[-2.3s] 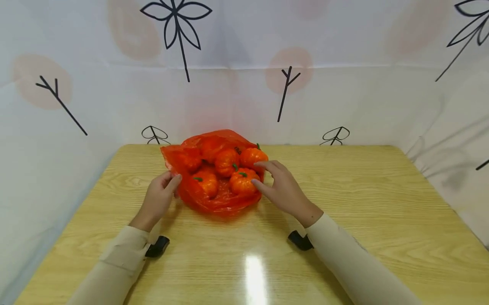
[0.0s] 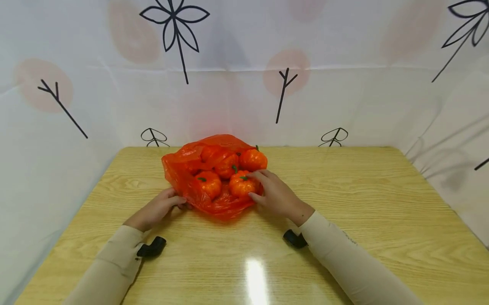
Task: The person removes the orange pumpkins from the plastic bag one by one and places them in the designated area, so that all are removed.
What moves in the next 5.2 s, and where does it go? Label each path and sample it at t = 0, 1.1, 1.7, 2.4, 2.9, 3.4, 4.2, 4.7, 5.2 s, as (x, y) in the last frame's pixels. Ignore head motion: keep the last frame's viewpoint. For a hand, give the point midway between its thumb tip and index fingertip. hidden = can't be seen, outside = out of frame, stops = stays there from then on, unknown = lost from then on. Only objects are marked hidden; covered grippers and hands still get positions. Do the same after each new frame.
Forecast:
small orange pumpkin: (243, 185) (246, 187) (255, 188) (270, 187) (272, 184) (277, 181) (292, 181) stops
left hand: (195, 200) (198, 199) (195, 197) (195, 194) (192, 188) (191, 189) (193, 189) stops
right hand: (254, 185) (254, 188) (265, 191) (280, 192) (282, 189) (286, 184) (300, 181) stops

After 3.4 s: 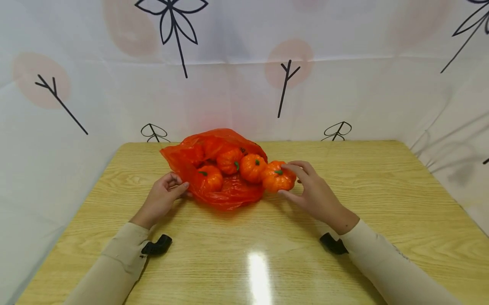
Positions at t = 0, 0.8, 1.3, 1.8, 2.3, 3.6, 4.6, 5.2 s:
small orange pumpkin: (278, 177) (293, 177) (293, 177) (293, 176) (297, 174) (306, 169) stops
right hand: (288, 181) (302, 177) (302, 177) (302, 177) (307, 174) (315, 168) (292, 165) (275, 165)

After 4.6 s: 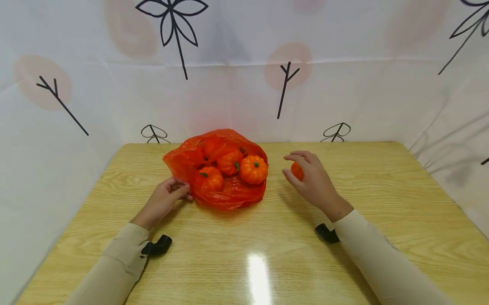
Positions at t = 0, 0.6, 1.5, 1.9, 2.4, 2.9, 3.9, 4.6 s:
small orange pumpkin: (254, 170) (254, 170) (253, 169) (252, 172) (253, 174) (252, 174) (260, 182) (273, 184)
right hand: (292, 166) (275, 166) (258, 171) (258, 175) (259, 177) (259, 177) (268, 188) (281, 189)

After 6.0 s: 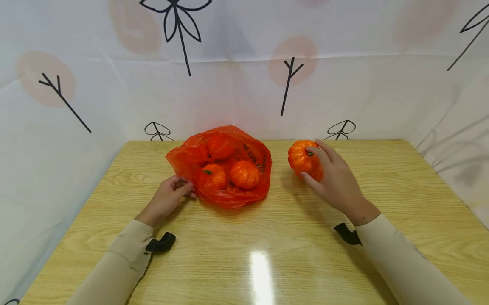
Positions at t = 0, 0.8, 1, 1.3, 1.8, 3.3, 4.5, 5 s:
small orange pumpkin: (305, 158) (333, 149) (336, 150) (339, 154) (340, 158) (339, 164) stops
right hand: (314, 162) (341, 152) (344, 152) (347, 152) (347, 157) (347, 163) (329, 160) (311, 169)

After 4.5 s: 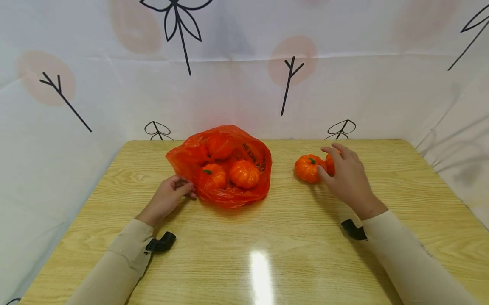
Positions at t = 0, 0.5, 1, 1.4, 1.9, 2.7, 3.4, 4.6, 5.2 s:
small orange pumpkin: (244, 174) (244, 174) (244, 174) (244, 174) (244, 174) (244, 174) (244, 174) (253, 174) (257, 175)
right hand: (329, 159) (312, 169) (298, 174) (288, 176) (277, 175) (256, 173) (248, 176) (254, 171) (261, 175)

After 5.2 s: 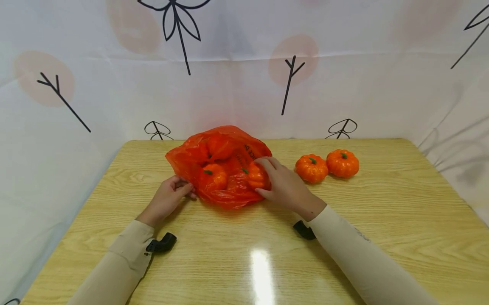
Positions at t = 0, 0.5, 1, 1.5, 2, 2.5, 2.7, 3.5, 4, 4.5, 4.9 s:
small orange pumpkin: (258, 175) (267, 171) (279, 160) (306, 142) (336, 132) (367, 132) (369, 135) (369, 153) (369, 154) (364, 153) (364, 153)
right hand: (261, 176) (272, 172) (286, 160) (313, 141) (345, 129) (377, 128) (380, 130) (383, 150) (383, 153) (386, 138) (361, 137)

